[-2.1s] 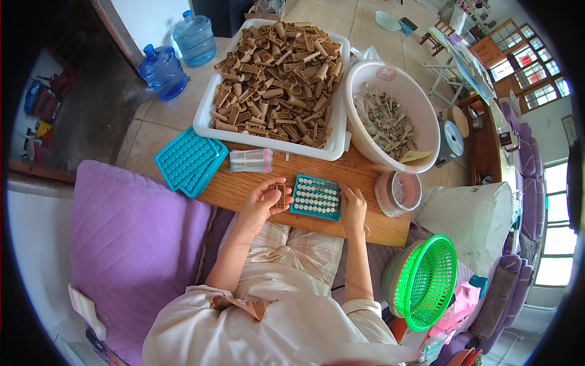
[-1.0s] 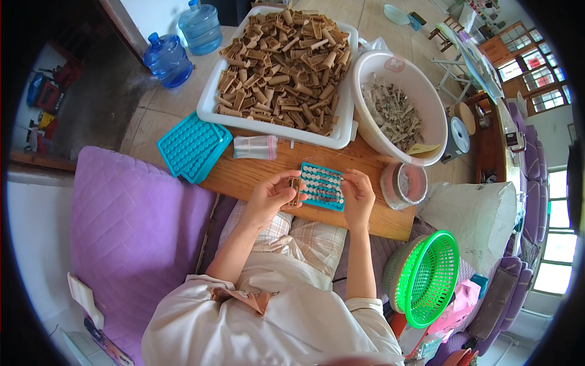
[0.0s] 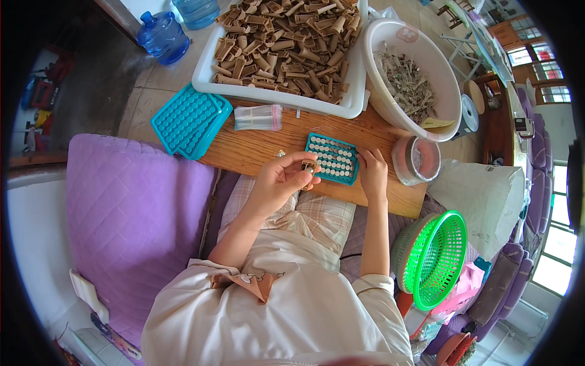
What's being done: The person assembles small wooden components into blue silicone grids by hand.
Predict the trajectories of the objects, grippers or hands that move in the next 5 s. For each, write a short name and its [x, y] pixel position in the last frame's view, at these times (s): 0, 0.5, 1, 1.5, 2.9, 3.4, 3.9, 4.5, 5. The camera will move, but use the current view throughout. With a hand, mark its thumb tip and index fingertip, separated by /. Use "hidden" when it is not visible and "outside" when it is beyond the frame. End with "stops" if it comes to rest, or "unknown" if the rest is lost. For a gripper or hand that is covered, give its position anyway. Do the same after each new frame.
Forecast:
brown plastic casing half with wired light: [308, 172] [316, 174] [313, 172] [304, 170] [288, 164] [287, 163] [287, 160] [278, 147] [297, 155]
brown plastic casing cover: hidden hidden hidden hidden hidden hidden hidden [319, 127] [309, 156]
left hand: [309, 174]/[313, 157] [318, 182]/[322, 160] [316, 179]/[322, 165] [305, 167]/[312, 158] [291, 171]/[299, 159] [288, 171]/[294, 157] [286, 163]/[293, 148] [271, 145]/[274, 126] [300, 169]/[298, 141]
right hand: [361, 156]/[362, 150] [327, 175]/[330, 170] [324, 181]/[323, 173] [355, 149]/[353, 142] [306, 98]/[303, 85] [286, 43]/[283, 33] [286, 39]/[281, 34] [319, 138]/[317, 119] [307, 171]/[312, 152]

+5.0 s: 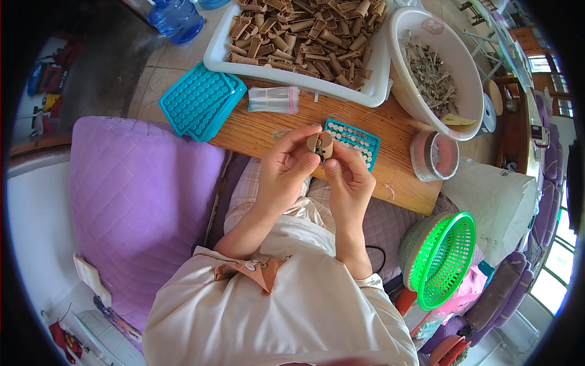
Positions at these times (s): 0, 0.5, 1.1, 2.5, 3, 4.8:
brown plastic casing half with wired light: [314, 144] [328, 150] [323, 151] [321, 148] stops
brown plastic casing cover: [326, 145] [339, 151] [324, 157] [323, 150] stops
left hand: [317, 158]/[316, 128] [331, 163]/[329, 133] [336, 167]/[330, 137] [311, 147]/[323, 132] [304, 139]/[319, 127] [301, 136]/[321, 129]
right hand: [323, 160]/[330, 141] [331, 164]/[340, 149] [319, 167]/[327, 151] [412, 162]/[412, 154] [412, 144]/[410, 145] [433, 146]/[430, 142]

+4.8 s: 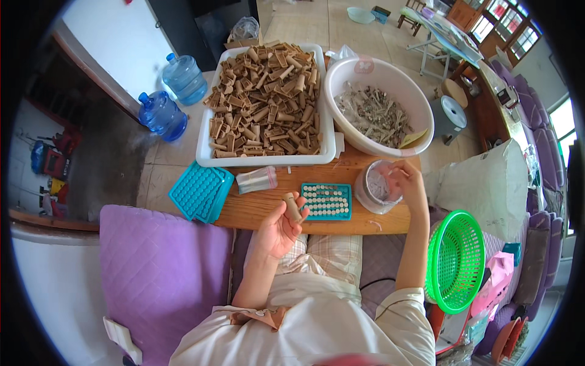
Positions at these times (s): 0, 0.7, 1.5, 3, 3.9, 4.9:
brown plastic casing half with wired light: [293, 208] [307, 189] [318, 202] [353, 209] hidden hidden
brown plastic casing cover: [295, 208] [310, 189] [320, 202] [355, 210] hidden hidden
small clear plastic pull tab: [387, 176] [320, 177] hidden hidden hidden hidden
left hand: [278, 202]/[292, 193] [291, 181]/[312, 177] [310, 193]/[323, 194] [349, 207]/[361, 219] [271, 116]/[263, 112] [271, 102]/[271, 95]
right hand: [391, 170]/[388, 168] [328, 173]/[328, 173] [331, 192]/[329, 189] [357, 201]/[353, 195] [444, 190]/[445, 187] [381, 76]/[379, 72]

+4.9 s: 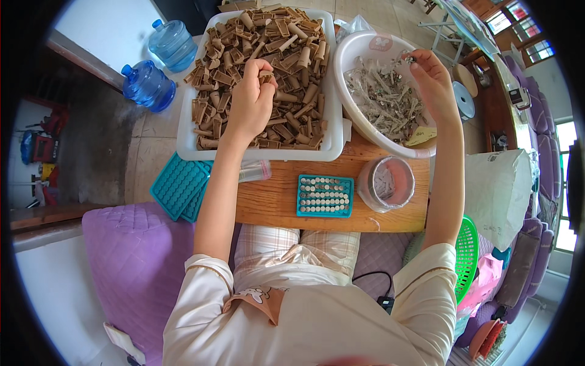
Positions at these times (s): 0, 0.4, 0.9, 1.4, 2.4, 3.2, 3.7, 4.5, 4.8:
brown plastic casing half: [266, 78] [278, 130] [274, 150] [297, 199] [306, 236] [315, 235] [313, 229] [311, 214] [309, 213]
small light module with silver wire bundle: [405, 59] [414, 86] [434, 95] [387, 168] [338, 254] [333, 239] [327, 225] [315, 216] [312, 216]
left hand: [269, 82]/[270, 73] [277, 136]/[283, 125] [278, 155]/[282, 143] [326, 197]/[323, 175] [318, 242]/[312, 226] [328, 240]/[316, 221] [321, 230]/[312, 211] [311, 230]/[304, 189] [307, 229]/[303, 190]
right hand: [409, 64]/[407, 58] [416, 88]/[412, 83] [438, 96]/[435, 91] [421, 157]/[408, 139] [333, 240]/[341, 228] [335, 232]/[337, 222] [332, 224]/[331, 212] [326, 222]/[328, 217] [321, 224]/[323, 218]

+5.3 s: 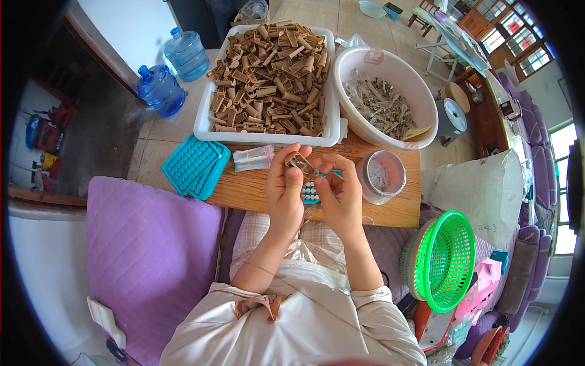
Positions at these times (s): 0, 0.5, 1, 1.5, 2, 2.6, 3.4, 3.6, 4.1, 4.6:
brown plastic casing half: [301, 167] [294, 160] [318, 174] [272, 175] [287, 186] [300, 182] [300, 176] [293, 182] [300, 191] [309, 192]
small light module with silver wire bundle: [303, 167] [295, 160] [318, 177] [273, 176] [287, 186] [300, 180] [294, 179] [293, 179] [300, 188] [309, 192]
silver button cell battery: hidden hidden hidden hidden hidden [339, 160] [302, 173] [294, 174] [300, 183] hidden
left hand: [293, 166]/[293, 145] [282, 156]/[289, 139] [320, 180]/[319, 162] [276, 174]/[273, 162] [287, 183]/[287, 171] [302, 184]/[302, 163] [305, 179]/[304, 160] [293, 176]/[299, 165] [300, 185]/[305, 175] [311, 195]/[314, 181]
right hand: [316, 179]/[323, 159] [322, 175]/[315, 144] [320, 182]/[319, 162] [340, 181]/[339, 166] [338, 178]/[337, 173] [341, 160]/[338, 155] [308, 170]/[309, 170] [345, 163]/[341, 161] [343, 179]/[342, 174] [321, 191]/[321, 187]

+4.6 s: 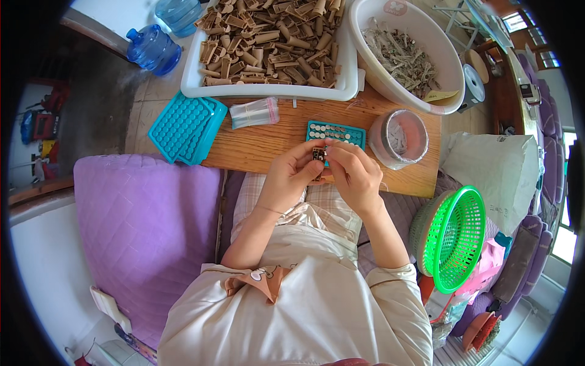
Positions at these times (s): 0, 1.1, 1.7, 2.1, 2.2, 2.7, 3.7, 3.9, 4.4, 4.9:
brown plastic casing half: [319, 156] [317, 157] [321, 162] [321, 173] [306, 167] [284, 163] [286, 153] [289, 153] [281, 138] [299, 140]
brown plastic casing cover: hidden hidden hidden hidden hidden hidden [322, 41] [336, 55] [297, 135] [316, 140]
small light module with silver wire bundle: [319, 156] hidden hidden hidden hidden hidden [286, 151] [289, 151] [284, 140] hidden
left hand: [321, 161]/[325, 142] [318, 161]/[325, 152] [325, 168]/[330, 154] [320, 181]/[330, 170] [306, 172]/[317, 161] [284, 161]/[288, 149] [275, 146]/[283, 132] [279, 147]/[287, 131] [280, 147]/[279, 118] [304, 152]/[300, 122]
right hand: [333, 156]/[334, 152] [361, 149]/[361, 145] [333, 166]/[335, 159] [330, 167]/[327, 146] [328, 136]/[327, 119] [274, 61]/[268, 61] [330, 54]/[329, 49] [341, 49]/[338, 41] [303, 151]/[302, 127] [317, 153]/[322, 136]

